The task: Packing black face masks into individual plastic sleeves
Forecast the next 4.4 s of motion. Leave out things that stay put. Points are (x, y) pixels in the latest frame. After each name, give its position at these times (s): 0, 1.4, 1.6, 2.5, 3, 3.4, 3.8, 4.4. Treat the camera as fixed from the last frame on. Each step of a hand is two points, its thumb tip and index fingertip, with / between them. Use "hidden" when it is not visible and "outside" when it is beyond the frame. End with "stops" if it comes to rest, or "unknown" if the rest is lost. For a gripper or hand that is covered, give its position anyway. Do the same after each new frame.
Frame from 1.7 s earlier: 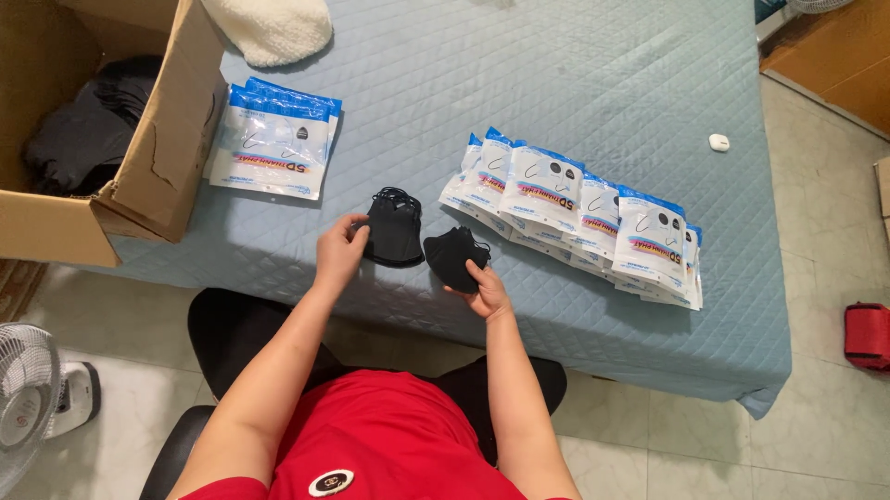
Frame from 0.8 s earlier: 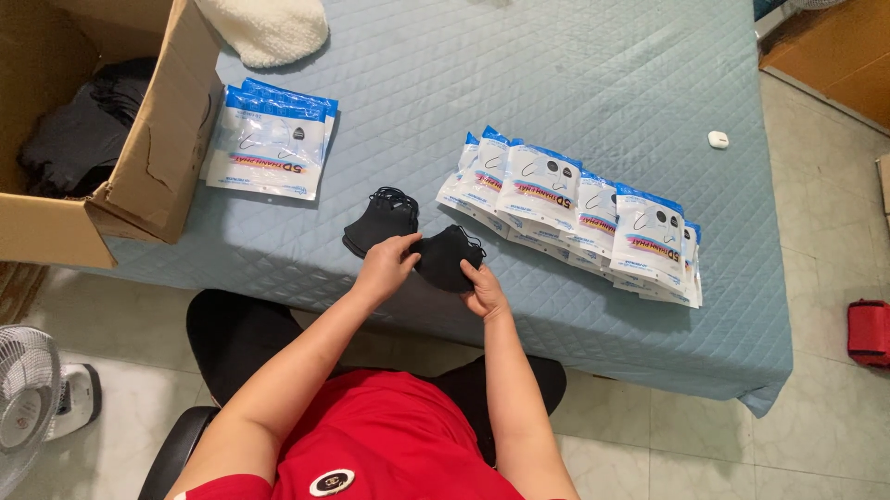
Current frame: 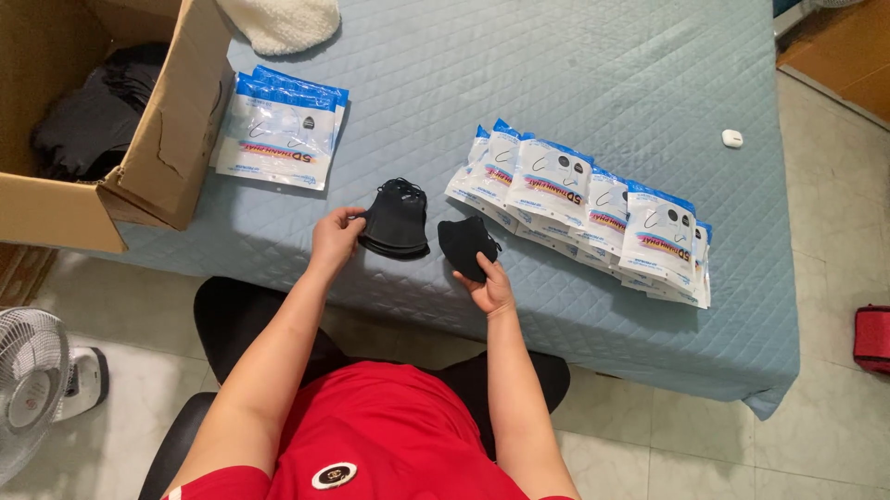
small bunch of black face masks: (467, 246) (449, 250) (464, 255) (459, 251) (451, 256) (448, 252) (464, 252) (464, 247)
left hand: (362, 222)/(363, 214) (410, 235)/(411, 229) (391, 211)/(392, 205) (355, 223)/(351, 212) (426, 241)/(423, 218) (415, 243)/(417, 230) (393, 216)/(393, 209) (363, 222)/(358, 214)
right hand: (478, 253)/(473, 246) (469, 252)/(459, 250) (474, 251)/(465, 248) (476, 254)/(469, 248) (459, 259)/(458, 248) (458, 255)/(454, 250) (470, 254)/(465, 251) (479, 252)/(473, 247)

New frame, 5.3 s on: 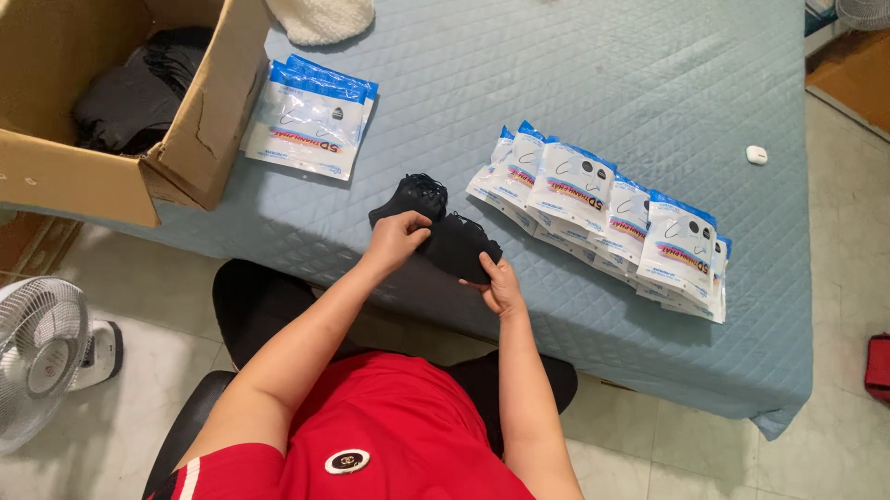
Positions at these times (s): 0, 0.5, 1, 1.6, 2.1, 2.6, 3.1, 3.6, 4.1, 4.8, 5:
stack of black face masks: (409, 204) (409, 204) (409, 204) (409, 204) (409, 204) (409, 204) (409, 204) (409, 204) (428, 217) (412, 237) (406, 241)
small bunch of black face masks: (460, 249) (485, 246) (465, 252) (478, 253) (481, 247) (459, 256) (473, 285) (435, 235) hidden hidden hidden
left hand: (427, 232)/(429, 222) (380, 212)/(380, 205) (431, 230)/(427, 217) (410, 202)/(415, 194) (378, 214)/(378, 204) (424, 236)/(422, 224) (390, 197)/(392, 186) (377, 206)/(377, 201) (404, 241)/(390, 224) (397, 226)/(393, 232) (383, 228)/(378, 210)
right hand: (478, 252)/(474, 249) (507, 250)/(494, 245) (479, 255)/(480, 247) (486, 251)/(486, 248) (498, 253)/(496, 244) (469, 262)/(473, 251) (488, 286)/(488, 276) (459, 242)/(472, 223) (417, 247)/(448, 231) (417, 240)/(426, 235) (420, 240)/(425, 243)

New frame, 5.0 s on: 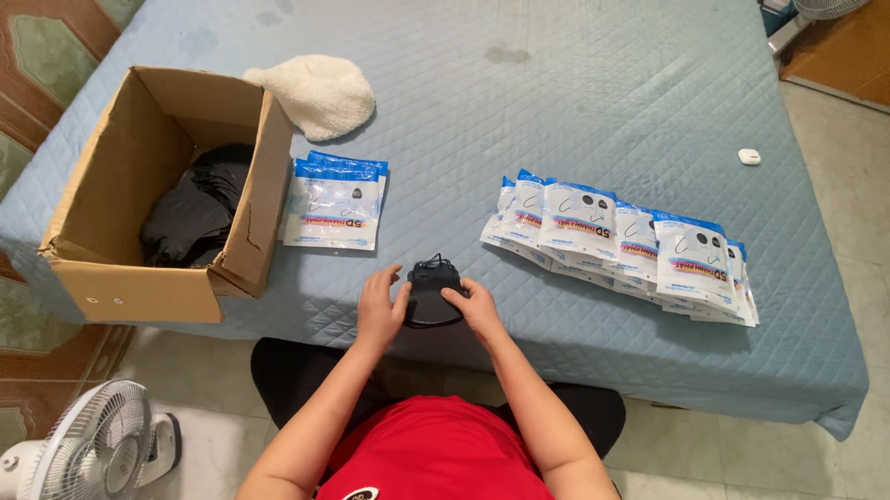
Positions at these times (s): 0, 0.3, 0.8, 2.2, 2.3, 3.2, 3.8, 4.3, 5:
stack of black face masks: (432, 294) (401, 314) (353, 286) (386, 300) (389, 306) (435, 331) (455, 329) hidden hidden
blue and white plastic sleeve: (332, 206) (332, 206) (332, 206) (427, 247) (440, 262) (454, 283) (459, 278) (437, 294) (437, 292)
left hand: (407, 284)/(401, 267) (428, 329)/(419, 277) (400, 275)/(387, 262) (408, 300)/(401, 274) (411, 304)/(404, 277) (421, 295)/(422, 289) (429, 305)/(427, 300) (439, 315)/(442, 310) (432, 334)/(433, 302)
right hand: (442, 288)/(448, 290) (423, 313)/(424, 308) (363, 252)/(359, 231) (424, 277)/(427, 278) (420, 287)/(424, 281) (427, 311)/(435, 319) (437, 313)/(444, 323) (422, 326)/(436, 334) (449, 313)/(449, 308)

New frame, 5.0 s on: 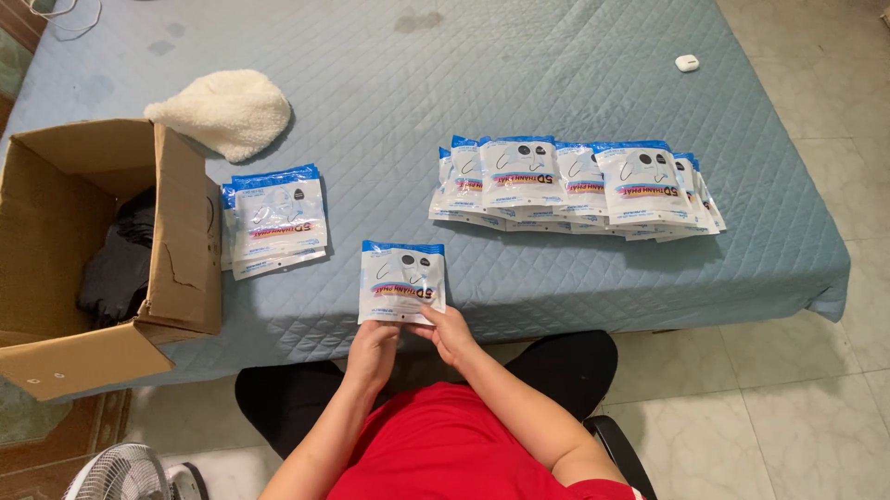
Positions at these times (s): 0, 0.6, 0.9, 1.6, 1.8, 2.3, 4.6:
blue and white plastic sleeve: (402, 283) (452, 248) (550, 170) (587, 171) stops
thick bunch of black face masks: hidden hidden hidden hidden hidden (170, 281) (371, 280)
left hand: (401, 327)/(396, 295) (362, 341)/(361, 318) (365, 339)/(362, 319) (268, 315)/(266, 292) (164, 289)/(163, 266) (141, 268)/(167, 240) (367, 285)/(357, 282)
right hand: (417, 301)/(418, 296) (478, 267)/(483, 251) (572, 194)/(583, 181) (432, 270)/(429, 254) (346, 328)/(338, 280) (358, 324)/(329, 270) (405, 278)/(371, 297)

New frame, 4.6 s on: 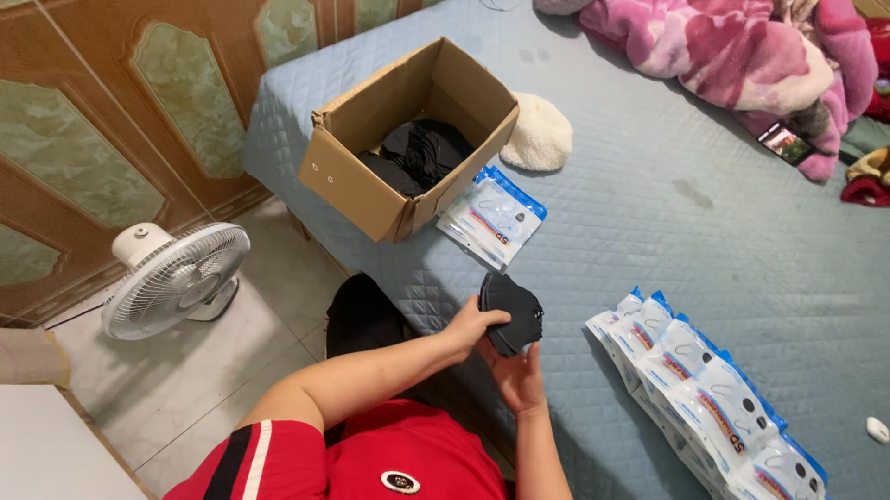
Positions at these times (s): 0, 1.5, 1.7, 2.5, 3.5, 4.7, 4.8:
thick bunch of black face masks: (510, 314) (573, 384) (587, 381) (569, 376) (578, 380) (567, 386) (571, 387)
black face mask: hidden (564, 351) (524, 311) (517, 312) hidden hidden hidden
black face mask: hidden hidden hidden hidden hidden (563, 349) (551, 335)
left hand: (508, 315)/(496, 304) (535, 335)/(533, 330) (502, 306)/(499, 298) (545, 350)/(541, 335) (492, 309)/(493, 296) (538, 330)/(541, 325) (531, 313)/(533, 307)
right hand: (537, 340)/(494, 323) (582, 386)/(574, 371) (598, 392)/(589, 376) (567, 388)/(574, 369) (589, 387)/(580, 372) (562, 397)/(575, 374) (564, 397)/(577, 375)

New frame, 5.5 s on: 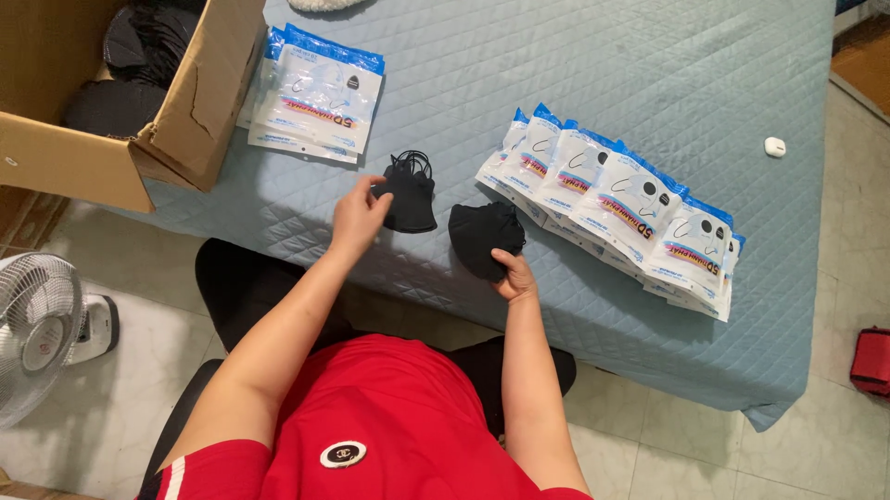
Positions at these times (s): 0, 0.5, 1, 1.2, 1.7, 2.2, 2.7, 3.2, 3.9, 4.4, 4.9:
black face mask: hidden hidden (458, 201) (414, 175) (402, 196) (395, 189) (395, 189) hidden hidden hidden hidden
black face mask: hidden hidden hidden hidden hidden hidden hidden (424, 185) (397, 188) (397, 188) hidden
left hand: (390, 197)/(384, 182) (453, 228)/(452, 210) (425, 193)/(423, 187) (384, 182)/(380, 176) (372, 199)/(368, 186) (438, 209)/(430, 190) (450, 227)/(450, 214) (397, 181)/(395, 174) (444, 212)/(437, 193) (444, 228)/(447, 217) (388, 181)/(389, 176)

